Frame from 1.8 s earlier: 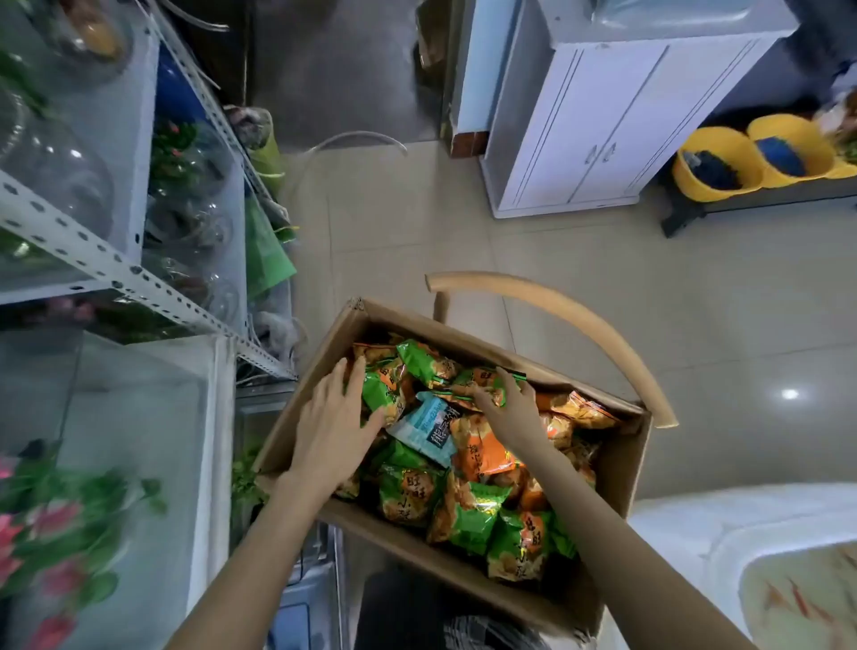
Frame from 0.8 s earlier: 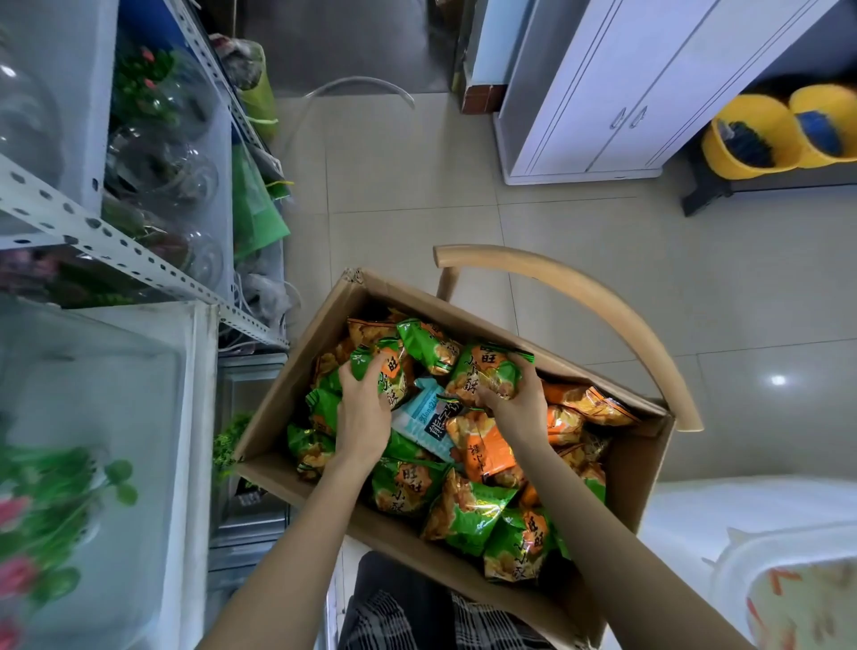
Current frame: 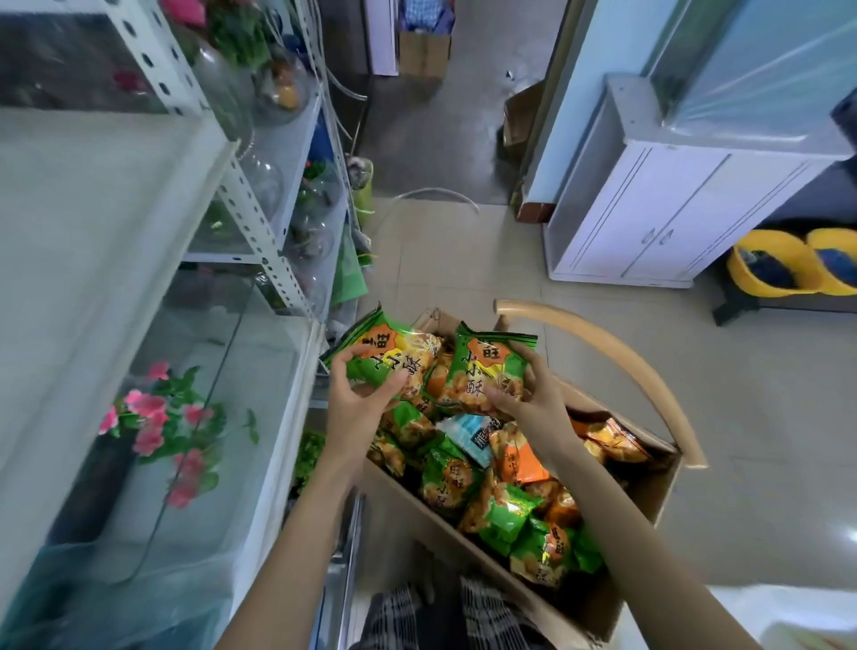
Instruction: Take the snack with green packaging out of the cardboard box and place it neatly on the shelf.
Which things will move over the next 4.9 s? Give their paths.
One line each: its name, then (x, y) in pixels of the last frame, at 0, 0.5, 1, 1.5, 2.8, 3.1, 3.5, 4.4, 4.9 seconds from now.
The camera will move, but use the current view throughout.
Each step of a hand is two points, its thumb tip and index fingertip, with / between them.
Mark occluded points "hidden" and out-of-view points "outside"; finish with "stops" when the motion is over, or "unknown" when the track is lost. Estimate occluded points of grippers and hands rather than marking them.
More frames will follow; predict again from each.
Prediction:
green snack bag: (386, 355) (329, 385) (207, 565) hidden hidden hidden hidden hidden hidden
green snack bag: (487, 367) (468, 357) (391, 421) hidden hidden hidden hidden hidden hidden
left hand: (413, 373)/(380, 346) (347, 420)/(301, 377) (281, 584)/(122, 530) unknown
right hand: (484, 389)/(502, 346) (466, 389)/(483, 320) (394, 477)/(366, 371) unknown

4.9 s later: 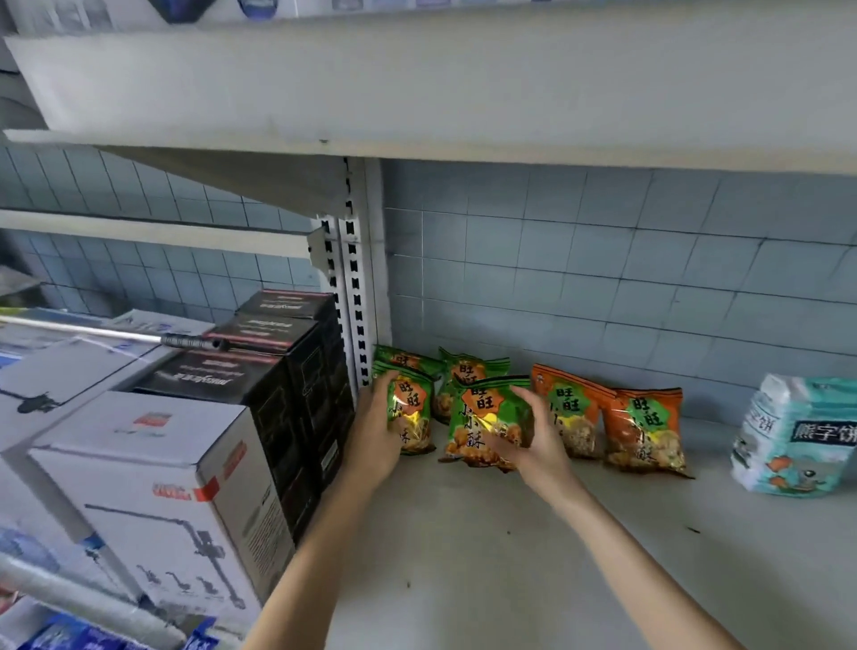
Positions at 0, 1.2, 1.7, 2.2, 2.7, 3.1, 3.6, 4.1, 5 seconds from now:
green snack bag: (406, 409) (383, 396) (383, 396) (383, 396) hidden hidden hidden hidden hidden
green snack bag: (485, 422) (462, 423) (462, 423) (462, 423) (462, 423) hidden hidden hidden hidden
left hand: (402, 421)/(399, 370) (412, 429)/(406, 379) (456, 440)/(452, 391) (610, 556)/(587, 469) outside outside unknown
right hand: (479, 433)/(505, 386) (496, 444)/(528, 394) (650, 517)/(703, 463) outside unknown

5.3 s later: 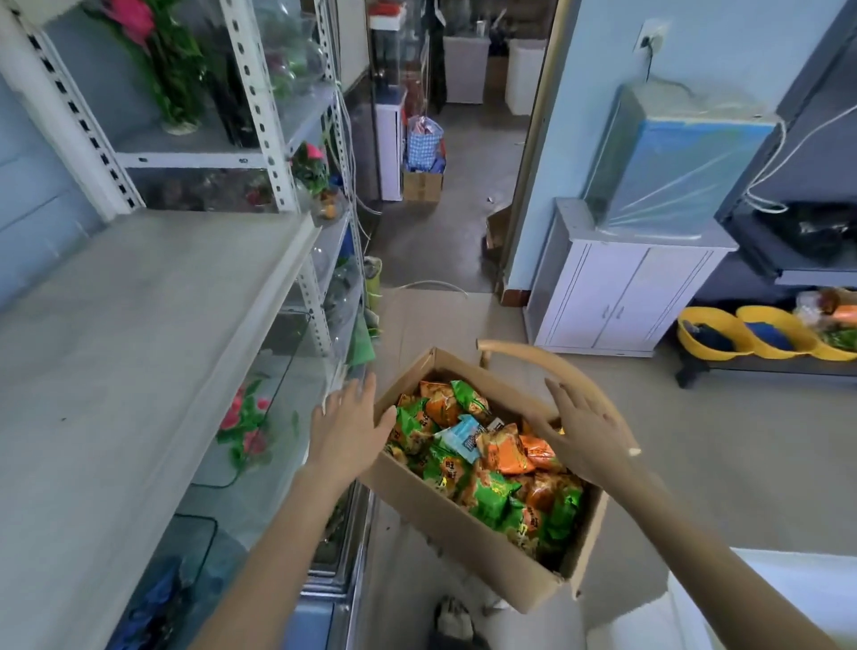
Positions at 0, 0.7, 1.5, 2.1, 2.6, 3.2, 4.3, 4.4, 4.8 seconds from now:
green snack bag: (411, 426) (411, 426) (411, 426) (411, 426) (413, 421) (416, 426) (419, 397) (418, 387) (406, 357)
green snack bag: (470, 399) (470, 399) (470, 399) (461, 391) (466, 382) (473, 396) (471, 377) (469, 370) (458, 342)
left hand: (393, 401)/(369, 365) (422, 382)/(402, 362) (424, 416)/(414, 398) (432, 425)/(416, 408) (407, 434)/(412, 405) (405, 433)/(414, 425) (420, 377)/(410, 374) (416, 369)/(407, 365) (402, 343)/(391, 329)
right hand: (527, 408)/(546, 373) (492, 378)/(503, 361) (454, 400)/(459, 376) (464, 414)/(452, 386) (470, 389)/(460, 366) (472, 402)/(470, 374) (472, 381)/(473, 356) (468, 376)/(474, 351) (457, 354)/(463, 318)

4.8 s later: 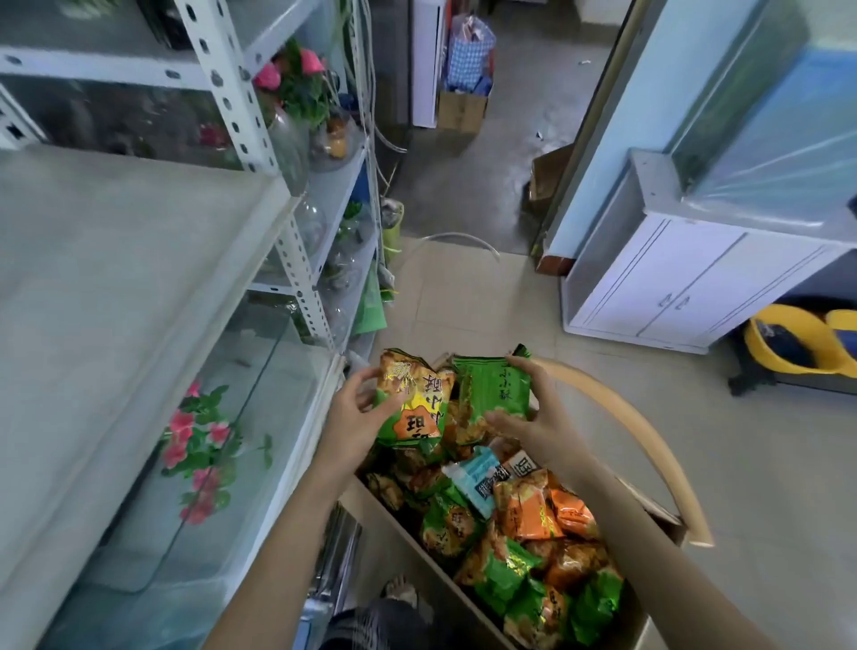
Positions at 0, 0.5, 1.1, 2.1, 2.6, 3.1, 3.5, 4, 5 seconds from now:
green snack bag: (412, 401) (380, 498) hidden hidden hidden hidden hidden hidden hidden
green snack bag: (489, 397) (486, 445) outside hidden hidden hidden hidden hidden hidden
left hand: (407, 394)/(392, 370) (364, 498)/(326, 474) unknown
right hand: (485, 418)/(501, 363) (486, 473)/(485, 398) outside unknown

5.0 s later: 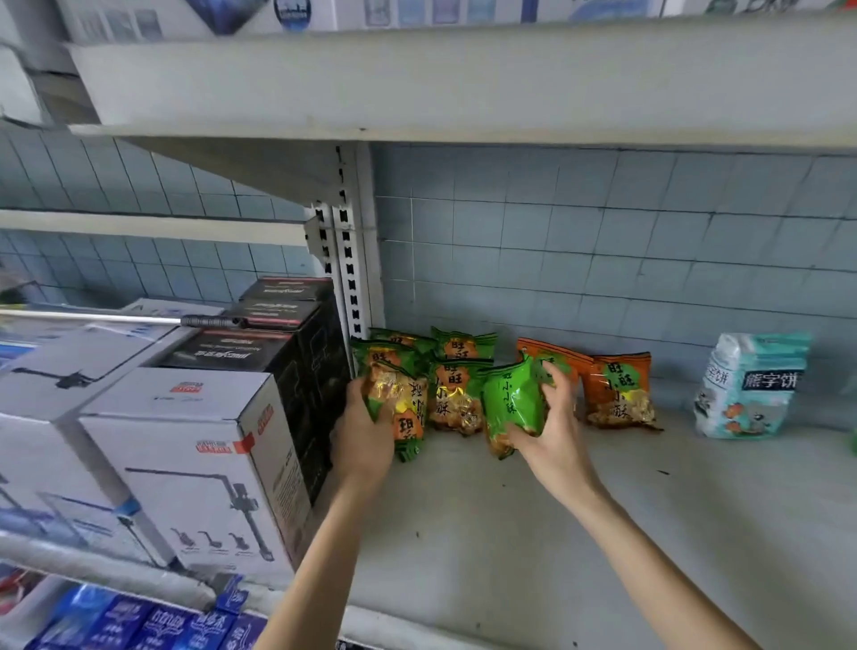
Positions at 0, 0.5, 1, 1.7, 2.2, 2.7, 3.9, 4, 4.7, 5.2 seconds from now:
green snack bag: (398, 407) (391, 410) (395, 425) (382, 423) (383, 419) (388, 421) (378, 422) stops
green snack bag: (514, 403) (462, 410) (448, 413) (445, 411) (454, 411) stops
left hand: (386, 398)/(364, 373) (379, 401)/(354, 362) (398, 436)/(388, 386) (368, 449)/(404, 393) (384, 430)/(403, 397) (424, 423)/(403, 391) (401, 434)/(393, 391) (408, 444)/(403, 398) (571, 545)/(534, 459) outside
right hand: (503, 427)/(535, 364) (458, 434)/(468, 381) (448, 451)/(467, 390) (439, 441)/(468, 393) (445, 431)/(462, 379) (447, 428)/(466, 381) (449, 434)/(471, 383) (466, 444)/(492, 395) (790, 622)/(824, 531) outside

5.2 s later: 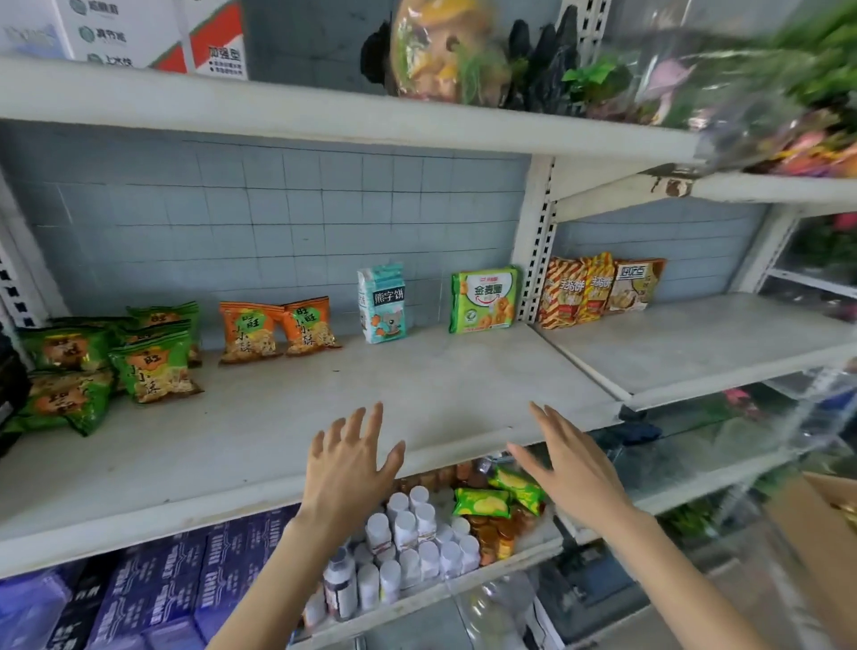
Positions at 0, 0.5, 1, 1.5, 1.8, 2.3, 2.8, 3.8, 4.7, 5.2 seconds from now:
left hand: (402, 436)/(378, 392) (564, 400)/(548, 364) (644, 398)/(628, 371) (788, 422)/(756, 389) (845, 452)/(810, 423) outside/(850, 404) outside outside outside outside
right hand: (511, 444)/(529, 394) (644, 432)/(672, 402) (807, 466)/(846, 464) outside outside outside outside outside outside outside

